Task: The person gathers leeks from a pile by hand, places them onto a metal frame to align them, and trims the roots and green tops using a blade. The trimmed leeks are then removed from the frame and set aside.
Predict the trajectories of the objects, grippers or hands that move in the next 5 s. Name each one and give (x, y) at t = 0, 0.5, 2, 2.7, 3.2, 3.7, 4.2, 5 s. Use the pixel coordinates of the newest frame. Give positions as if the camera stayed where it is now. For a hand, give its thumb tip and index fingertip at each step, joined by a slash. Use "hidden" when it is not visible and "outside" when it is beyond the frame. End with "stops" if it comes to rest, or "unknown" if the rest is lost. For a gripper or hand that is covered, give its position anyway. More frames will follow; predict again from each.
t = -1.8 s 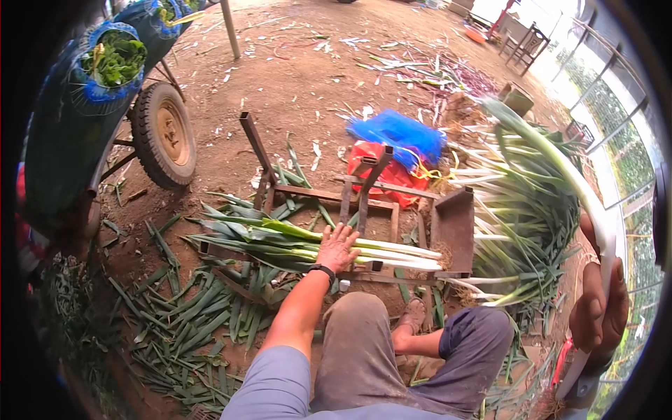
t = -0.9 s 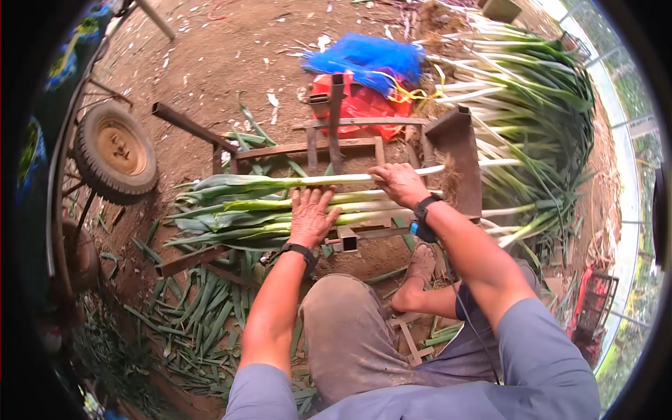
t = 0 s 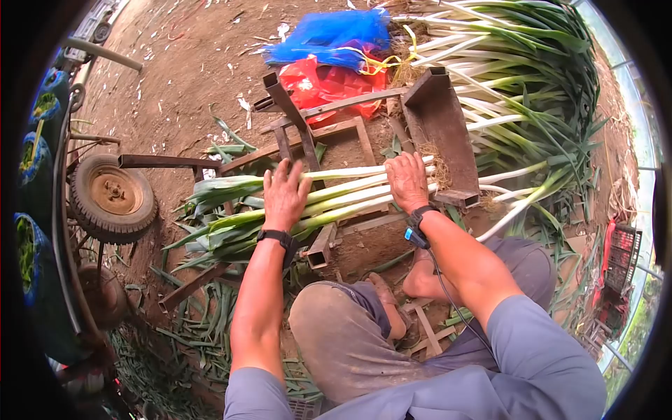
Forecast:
leek with long green leaves: (543, 190) (543, 190) (545, 194) (555, 227) (575, 253) (569, 247) (567, 225) (623, 150)
left hand: (308, 179)/(299, 162) (309, 207)/(298, 185) (304, 207)/(292, 184) (301, 204)/(292, 182) (302, 201)/(293, 181) (314, 207)/(301, 184) stops
right hand: (388, 166)/(389, 163) (382, 169)/(379, 161) (525, 194)/(524, 197) (538, 257)/(529, 255) (552, 295)/(543, 297) (555, 286)/(542, 288) (551, 277)/(537, 283) (562, 268)/(553, 260)

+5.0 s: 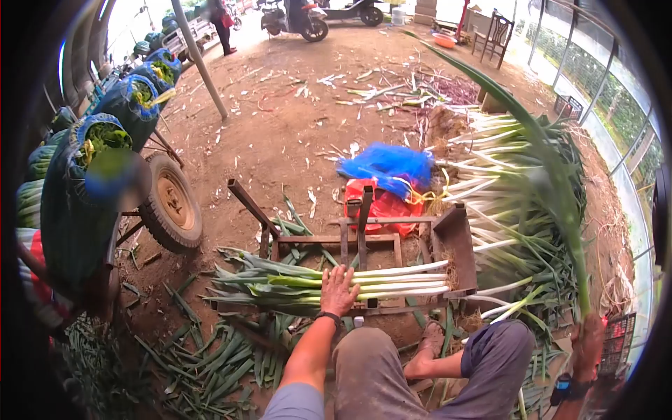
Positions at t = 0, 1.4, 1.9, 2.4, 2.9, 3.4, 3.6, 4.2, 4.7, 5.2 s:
leek with long green leaves: (571, 231) (344, 261) (318, 256) (319, 270) (319, 272) (345, 273) stops
slender leek with blue-green leaves: (515, 241) (515, 241) (515, 241) (515, 241) (515, 241) (515, 241) (515, 241) (515, 241) (518, 248) (507, 257)
left hand: (358, 285)/(350, 268) (355, 287)/(351, 268) (355, 270)/(351, 257) (316, 248)/(298, 258) (236, 256)/(228, 265) (354, 284)/(350, 257) stops
right hand: (536, 322)/(531, 323) (386, 260)/(391, 258) (402, 267)/(401, 264) (401, 267)/(402, 265) (402, 267)/(401, 265) (401, 270)/(401, 270) (401, 267)/(401, 260) (492, 246)/(489, 248) (506, 233)/(499, 235) (490, 250)/(486, 252)

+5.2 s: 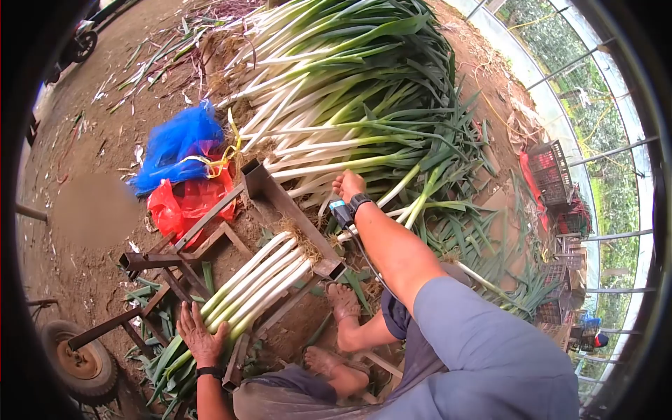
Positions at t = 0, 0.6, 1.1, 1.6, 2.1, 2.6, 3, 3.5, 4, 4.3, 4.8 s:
slender leek with blue-green leaves: (373, 162) (398, 127) (114, 230) (184, 301) (197, 292) (210, 283) (206, 300) stops
leek with long stringy roots: hidden hidden hidden hidden hidden hidden hidden hidden (323, 136) (323, 136) (342, 141)
right hand: (345, 166)/(341, 170) (388, 111)/(376, 109) (155, 329)/(121, 290) (208, 290)/(194, 286) (214, 282)/(208, 276) (237, 261)/(236, 248) (238, 261)/(243, 260) (232, 262)/(241, 268) (295, 164)/(286, 134) (328, 175)/(319, 166) (329, 153)/(330, 150)

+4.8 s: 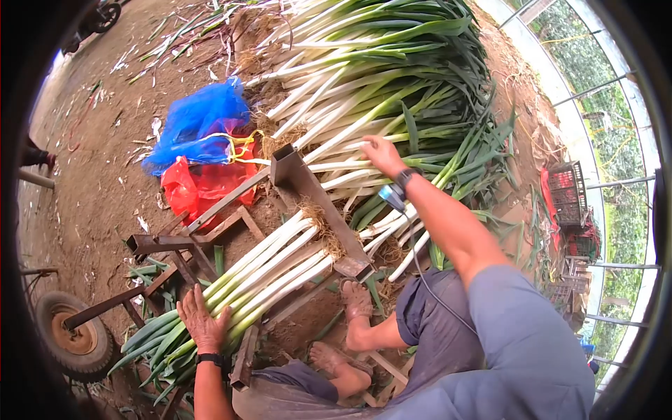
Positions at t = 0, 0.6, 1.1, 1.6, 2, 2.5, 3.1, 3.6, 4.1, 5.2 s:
leek with long stringy roots: (395, 139) (441, 101) (539, 189) hidden hidden (379, 268) (331, 229) (329, 220) (354, 281) (379, 317)
left hand: (227, 308)/(196, 285) (226, 310)/(194, 288) (230, 307)/(196, 287) (230, 308)/(199, 285) (215, 347)/(199, 328) outside/(179, 412) unknown
right hand: (361, 147)/(362, 144) (425, 115)/(417, 124) (510, 149)/(474, 130) outside/(211, 347) (429, 238)/(393, 227) (353, 152)/(345, 164) (328, 132)/(324, 138) (325, 130)/(322, 140) (339, 181)/(334, 180) (337, 205)/(332, 220)

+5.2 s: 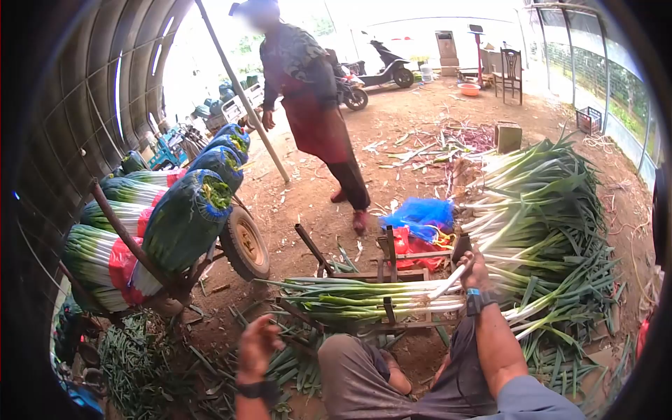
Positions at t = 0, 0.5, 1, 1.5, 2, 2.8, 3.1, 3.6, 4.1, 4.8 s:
leek with long stringy roots: (472, 257) (449, 231) (343, 274) (334, 306) (344, 271) (374, 282) (379, 289) stops
leek with bushy brown roots: hidden hidden hidden hidden hidden hidden hidden hidden (517, 269) (532, 255)
left hand: (245, 325)/(265, 318) (403, 282)/(408, 278) (327, 254)/(336, 255) (274, 295)/(288, 293) (259, 256)/(273, 254) (382, 283)/(380, 267) (389, 296)/(384, 278) (388, 299)/(384, 277) stops
right hand: (475, 244)/(472, 252) (440, 262)/(442, 260) (404, 311)/(400, 294) (399, 307)/(404, 297) (384, 268)/(389, 262) (415, 280)/(417, 278) (416, 283)/(418, 281) (420, 281)/(418, 274) (511, 269)/(509, 274) (524, 251)/(521, 255)

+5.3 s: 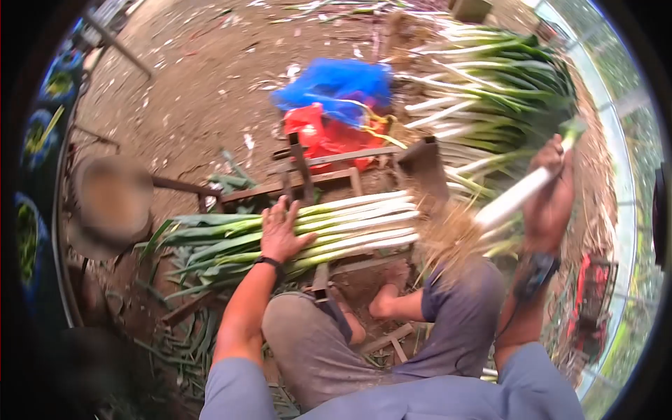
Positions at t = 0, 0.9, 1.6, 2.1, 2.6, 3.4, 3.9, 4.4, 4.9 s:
leek with bushy brown roots: (562, 147) (280, 199) (295, 208) (287, 208) (287, 208) (287, 208) (287, 208) (287, 208) hidden
thick leek with broad dark leaves: hidden hidden hidden (506, 135) (506, 135) (540, 138) (651, 176) hidden (233, 204)
left hand: (313, 236)/(294, 201) (315, 236)/(294, 202) (302, 223)/(284, 198) (298, 224)/(282, 198) (294, 227)/(281, 198) (295, 224)/(280, 197) (300, 226)/(281, 198) stops
right hand: (565, 155)/(553, 138) (341, 193)/(343, 181) (355, 195)/(355, 190) (421, 166)/(416, 179) (461, 147)/(458, 138) (538, 152)/(538, 145) unknown

